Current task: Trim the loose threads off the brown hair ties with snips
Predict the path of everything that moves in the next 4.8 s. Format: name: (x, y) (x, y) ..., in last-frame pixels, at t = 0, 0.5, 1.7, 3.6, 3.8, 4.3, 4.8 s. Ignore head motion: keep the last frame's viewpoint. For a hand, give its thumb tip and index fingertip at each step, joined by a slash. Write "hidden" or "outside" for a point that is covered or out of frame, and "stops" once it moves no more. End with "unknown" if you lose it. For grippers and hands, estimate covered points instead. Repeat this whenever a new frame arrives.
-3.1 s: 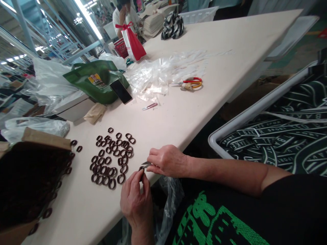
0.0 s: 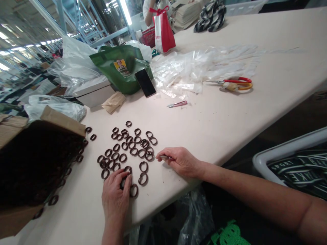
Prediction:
small metal thread snips: (165, 157) (165, 133) (143, 153) (137, 151) (138, 146) (137, 148) (135, 145)
small pile of brown hair ties: (128, 156) (128, 161) (119, 148) hidden hidden hidden hidden
pair of brown hair ties: (91, 133) (91, 133) (91, 133) (91, 133) (91, 133) (88, 129) (112, 159)
left hand: (131, 175)/(129, 175) (87, 171)/(90, 164) (82, 220)/(99, 192) (91, 204)/(100, 191) (94, 156)/(95, 149) (99, 128)/(97, 127) (107, 163)/(106, 158)
right hand: (166, 160)/(157, 159) (160, 134)/(154, 132) (139, 155)/(131, 158) (127, 155)/(128, 159) (130, 147)/(131, 151) (133, 151)/(131, 154) (131, 149)/(130, 152)

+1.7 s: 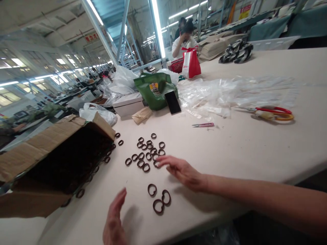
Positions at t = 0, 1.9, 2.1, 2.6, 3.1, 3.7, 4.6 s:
small metal thread snips: (172, 167) (165, 164) (163, 159) (162, 161) (161, 158) stops
pair of brown hair ties: (119, 139) (119, 139) (119, 139) (118, 135) (135, 167) (132, 165) (134, 186)
left hand: (109, 220)/(123, 198) (118, 206)/(124, 196) (122, 160)/(123, 155) (127, 136)/(125, 134) (132, 170)/(130, 165) (133, 169)/(134, 169) (138, 186)/(139, 184)
right hand: (168, 168)/(160, 170) (158, 165)/(155, 170) (157, 159)/(156, 164) (158, 163)/(155, 166) (157, 161)/(155, 164) (157, 158)/(155, 162) (155, 159)/(154, 163)

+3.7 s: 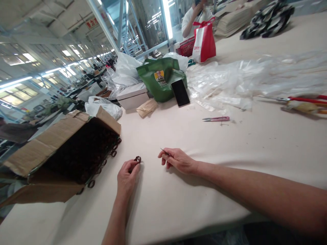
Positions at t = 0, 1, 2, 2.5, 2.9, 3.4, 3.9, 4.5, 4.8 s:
open cardboard box: (64, 157) (64, 157) (64, 157) (64, 157) (64, 157) (64, 157) (67, 153) (62, 154) (70, 152)
pair of brown hair ties: (137, 160) (139, 184) hidden hidden hidden hidden hidden hidden hidden
large heap of brown hair ties: hidden hidden hidden hidden hidden (98, 149) (104, 151) (109, 148) (113, 155)
left hand: (138, 165)/(139, 164) (143, 182)/(144, 179) unknown

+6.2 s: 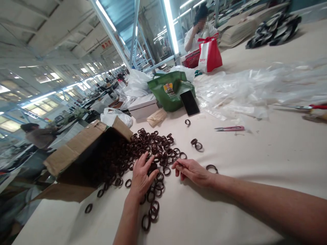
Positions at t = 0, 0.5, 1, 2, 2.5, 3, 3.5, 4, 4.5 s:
small metal thread snips: (180, 165) (180, 166) (177, 179) (181, 180) (210, 184) (246, 209) outside outside outside
brown hair tie: hidden hidden hidden (174, 134) (195, 181) (241, 217) outside outside outside
left hand: (153, 169)/(149, 160) (108, 195)/(107, 194) (139, 143)/(133, 141) (175, 134)/(176, 134) (188, 178)/(185, 167) (243, 223)/(224, 211) outside outside outside
right hand: (175, 166)/(173, 171) (175, 167)/(173, 171) (178, 181)/(171, 180) (181, 181)/(175, 179) (201, 195)/(200, 185) (253, 227)/(249, 224) outside outside outside

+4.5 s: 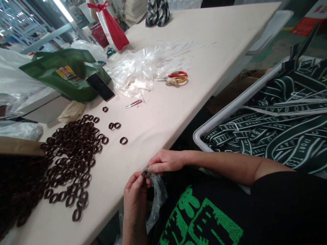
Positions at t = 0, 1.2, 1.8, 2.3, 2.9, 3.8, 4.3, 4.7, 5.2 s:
small metal thread snips: (147, 169) (152, 169) (153, 172) (137, 198) (131, 191) (138, 166) (115, 155) (122, 148) (130, 141)
brown hair tie: (145, 176) (151, 173) (145, 183) (127, 215) (131, 220) hidden hidden hidden hidden
brown hair tie: hidden hidden hidden hidden hidden (66, 190) (102, 171) (118, 164) (109, 164)
left hand: (142, 175)/(145, 180) (150, 171)/(152, 180) (148, 181)/(152, 184) (131, 211)/(137, 215) (138, 209)/(139, 216) (64, 182)/(67, 184) (99, 177)/(103, 177) (103, 170)/(105, 167) (109, 169)/(108, 171)
right hand: (150, 170)/(157, 175) (154, 171)/(159, 172) (147, 184)/(155, 177) (137, 212)/(139, 205) (129, 195)/(125, 198) (134, 169)/(132, 173) (101, 171)/(102, 157) (116, 160)/(116, 160) (117, 146)/(122, 150)

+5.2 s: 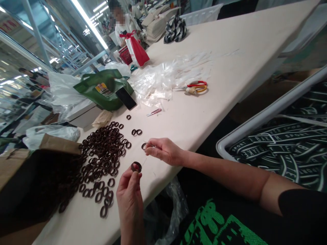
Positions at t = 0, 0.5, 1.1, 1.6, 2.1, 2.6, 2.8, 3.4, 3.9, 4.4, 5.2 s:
small metal thread snips: (155, 148) (149, 170) (150, 170) (149, 163) (151, 160) (167, 136) (165, 139) (165, 139) (152, 157) (147, 164) (150, 165)
brown hair tie: (136, 167) (131, 175) (137, 173) (137, 172) (143, 167) (150, 236) hidden hidden hidden hidden hidden
brown hair tie: hidden hidden hidden hidden hidden hidden hidden (99, 194) (121, 173) (143, 174) (141, 178)
left hand: (136, 171)/(134, 174) (133, 180)/(132, 183) (139, 178)/(138, 182) (140, 179)/(139, 180) (142, 173)/(146, 174) (153, 230)/(156, 232) (133, 232)/(137, 230) (101, 193)/(102, 192) (117, 173)/(119, 174) (140, 177)/(140, 177) (136, 178)/(136, 178)
right hand: (145, 152)/(147, 155) (145, 174)/(149, 180) (146, 175)/(149, 177) (147, 164)/(152, 172) (143, 168)/(149, 172) (159, 140)/(163, 141) (158, 143)/(162, 144) (159, 143)/(162, 145) (142, 164)/(143, 157) (142, 170)/(143, 171) (146, 172)/(153, 175)

